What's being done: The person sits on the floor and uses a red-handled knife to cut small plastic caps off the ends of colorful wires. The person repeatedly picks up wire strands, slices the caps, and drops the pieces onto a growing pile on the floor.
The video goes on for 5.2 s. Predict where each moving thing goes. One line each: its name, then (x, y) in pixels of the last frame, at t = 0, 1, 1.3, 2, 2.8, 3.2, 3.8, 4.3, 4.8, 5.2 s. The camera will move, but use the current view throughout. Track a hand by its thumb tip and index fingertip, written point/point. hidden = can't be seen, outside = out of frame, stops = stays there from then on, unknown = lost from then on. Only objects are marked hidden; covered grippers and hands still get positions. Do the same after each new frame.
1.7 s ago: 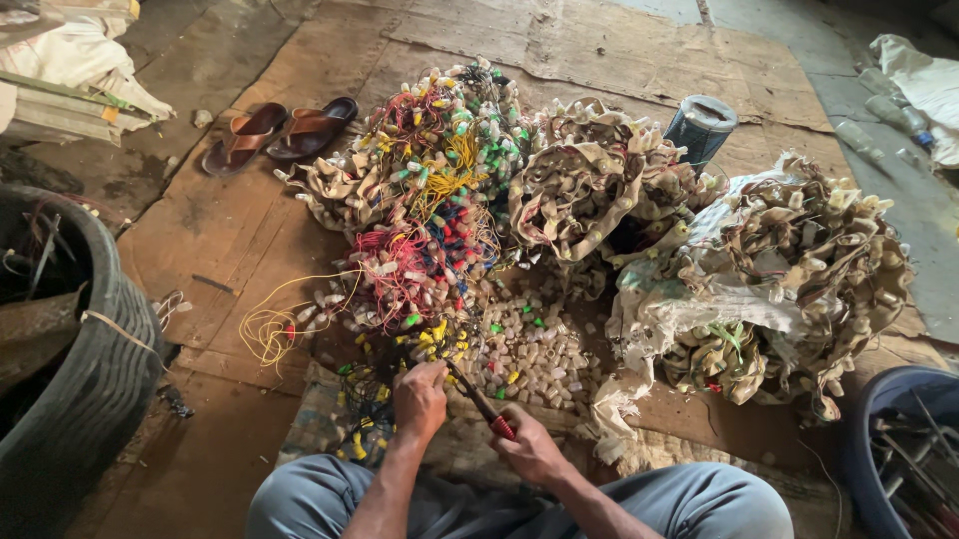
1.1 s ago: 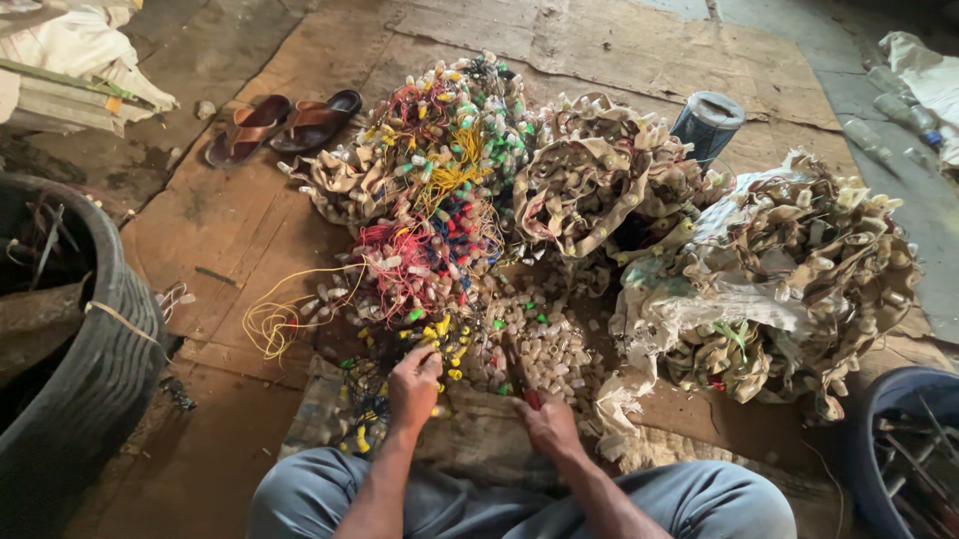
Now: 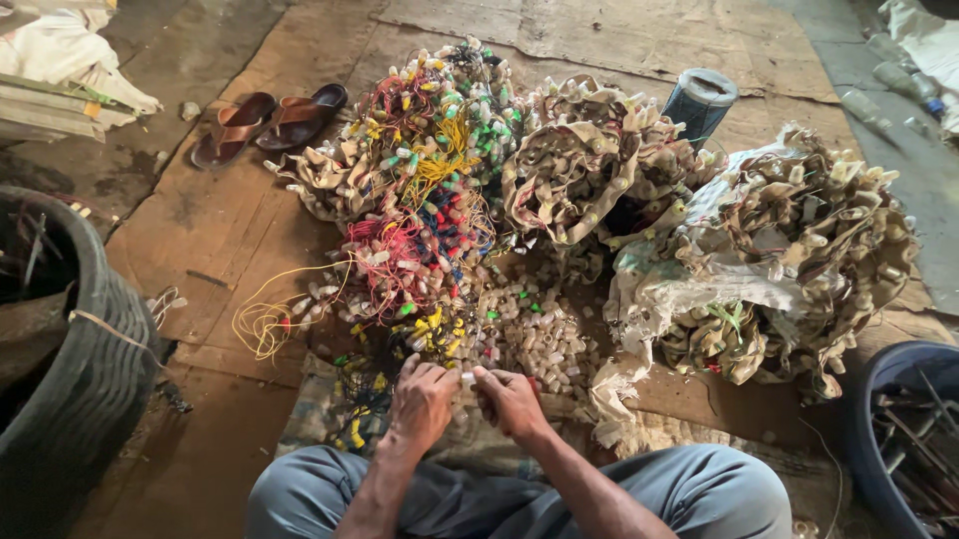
red-handled cutting tool: (535, 388) (535, 388) (535, 388) (535, 388) (535, 388) (484, 379) (425, 376) (450, 385) (475, 363) (499, 364)
left hand: (454, 391)/(459, 376) (464, 389)/(466, 378) (462, 393)/(464, 375) (459, 402)/(460, 349) (453, 368)/(450, 367) (447, 362)/(444, 358) (417, 345)/(417, 339) (424, 353)/(422, 344) (434, 356)/(433, 348) (386, 340)/(382, 334)
right hand: (479, 371)/(477, 394) (498, 368)/(494, 357) (514, 364)/(503, 355) (478, 381)/(475, 376) (527, 381)/(541, 364) (513, 384)/(507, 379) (483, 428)/(470, 408) (496, 421)/(489, 407) (486, 384)/(488, 402) (502, 380)/(503, 383)

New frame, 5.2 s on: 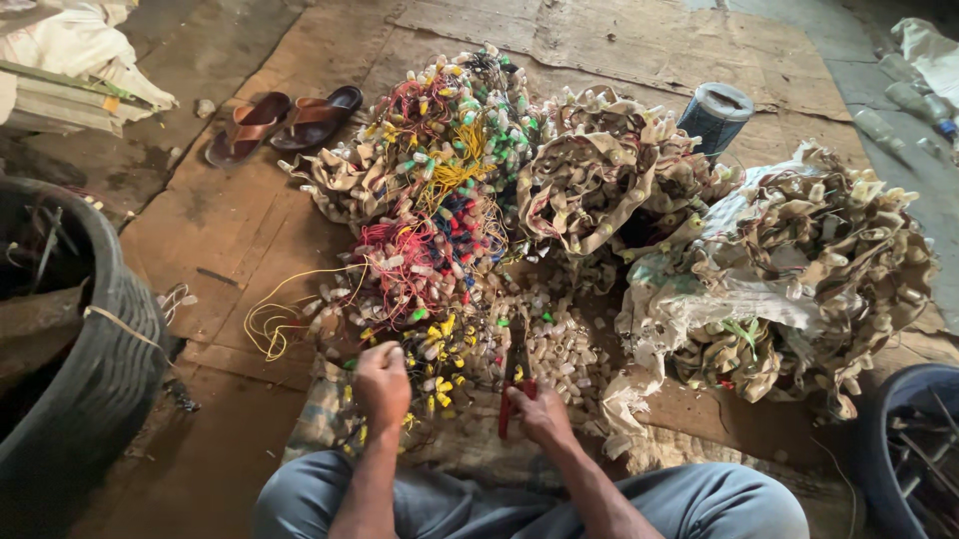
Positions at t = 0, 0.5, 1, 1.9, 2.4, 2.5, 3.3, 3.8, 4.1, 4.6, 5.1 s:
red-handled cutting tool: (517, 374) (509, 396) (507, 399) (504, 405) (504, 405) (504, 405) (504, 405) (504, 405) (504, 405) (511, 404) (528, 367)
left hand: (397, 345)/(393, 339) (412, 339)/(407, 326) (483, 374)/(473, 346) (462, 381)/(463, 344) (485, 381)/(488, 367) (481, 379)/(484, 365) (475, 378)/(477, 365) (476, 383)/(474, 366) (481, 385)/(482, 362) (473, 370)/(470, 364) (446, 350)/(454, 344)
right hand: (511, 388)/(512, 391) (512, 398)/(521, 390) (487, 394)/(487, 362) (514, 364)/(505, 361) (504, 361)/(498, 375) (502, 370)/(495, 366) (517, 377)/(507, 364) (497, 371)/(494, 360) (500, 374)/(492, 364) (534, 414)/(541, 407) (534, 389)/(525, 401)

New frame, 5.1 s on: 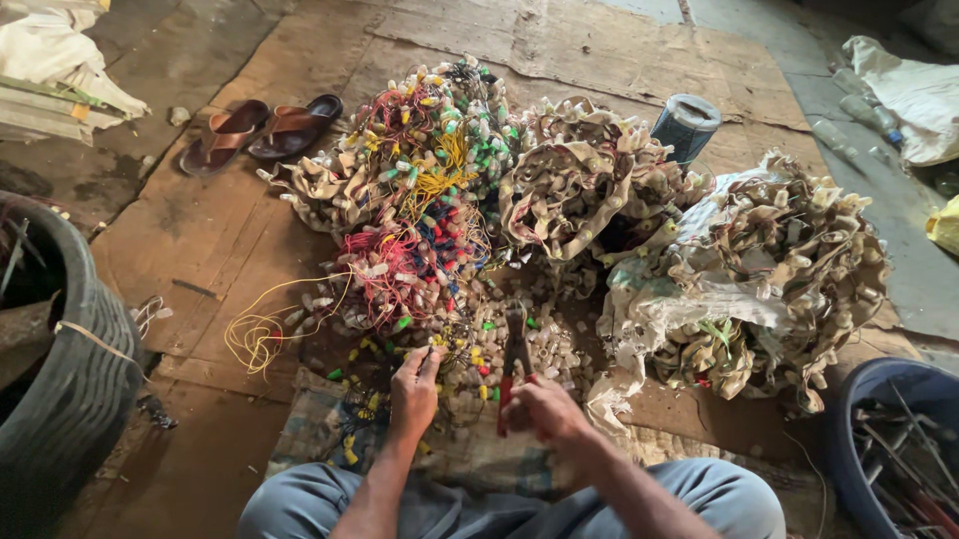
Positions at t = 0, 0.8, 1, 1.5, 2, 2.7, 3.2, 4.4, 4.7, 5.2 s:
red-handled cutting tool: (515, 370) (498, 395) (501, 398) (497, 393) (495, 397) (491, 401) (492, 397) (524, 426) stops
left hand: (434, 355)/(441, 350) (450, 364)/(446, 357) (450, 362)/(447, 357) (455, 366)/(452, 358) (456, 370)/(453, 362) (454, 369)/(451, 363) (454, 368)/(451, 360) (415, 353)/(420, 348) (461, 386)/(457, 359) (456, 388)/(456, 380)
right hand: (521, 392)/(512, 404) (497, 426)/(516, 428) (500, 427)/(519, 429) (498, 424)/(515, 422) (494, 428)/(504, 433) (492, 428)/(495, 413) (502, 430)/(493, 401) (476, 373)/(480, 343) (477, 359)/(471, 366) (472, 369)/(466, 368)

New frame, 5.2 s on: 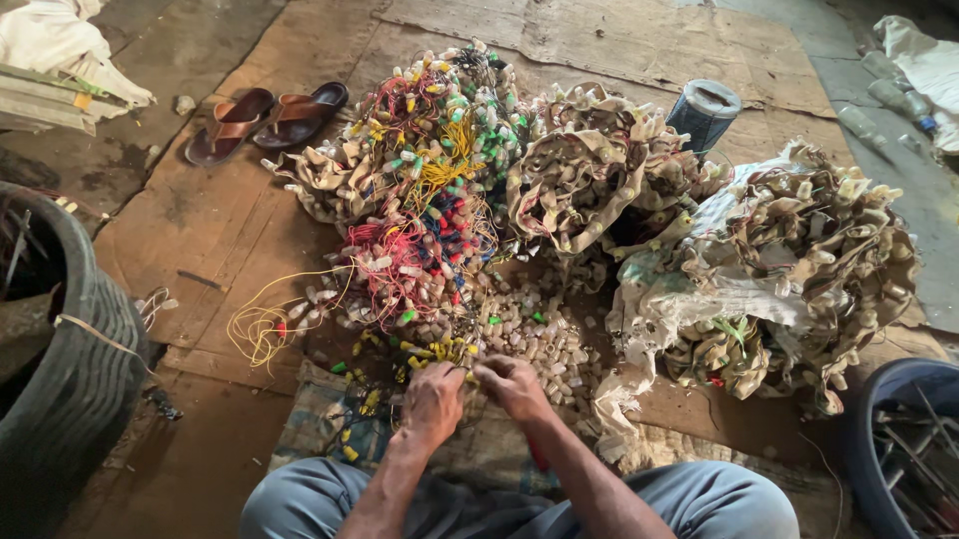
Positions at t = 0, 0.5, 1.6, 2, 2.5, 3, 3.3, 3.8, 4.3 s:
red-handled cutting tool: (533, 442) (533, 442) (533, 442) (515, 400) (504, 423) (497, 417) (496, 410) (530, 394) (543, 413)
left hand: (461, 388)/(460, 379) (468, 386)/(462, 378) (459, 369)/(457, 359) (450, 363)/(448, 357) (452, 364)/(449, 356) (449, 376)/(454, 364) (452, 373)/(454, 362) (431, 355)/(429, 349) (414, 345)/(414, 341)
right hand: (478, 368)/(472, 368) (508, 363)/(501, 335) (535, 399)/(544, 407) (520, 419)/(519, 422) (495, 439)/(510, 448) (493, 437)/(509, 445) (486, 436)/(508, 429) (519, 405)/(520, 406) (467, 395)/(467, 376)

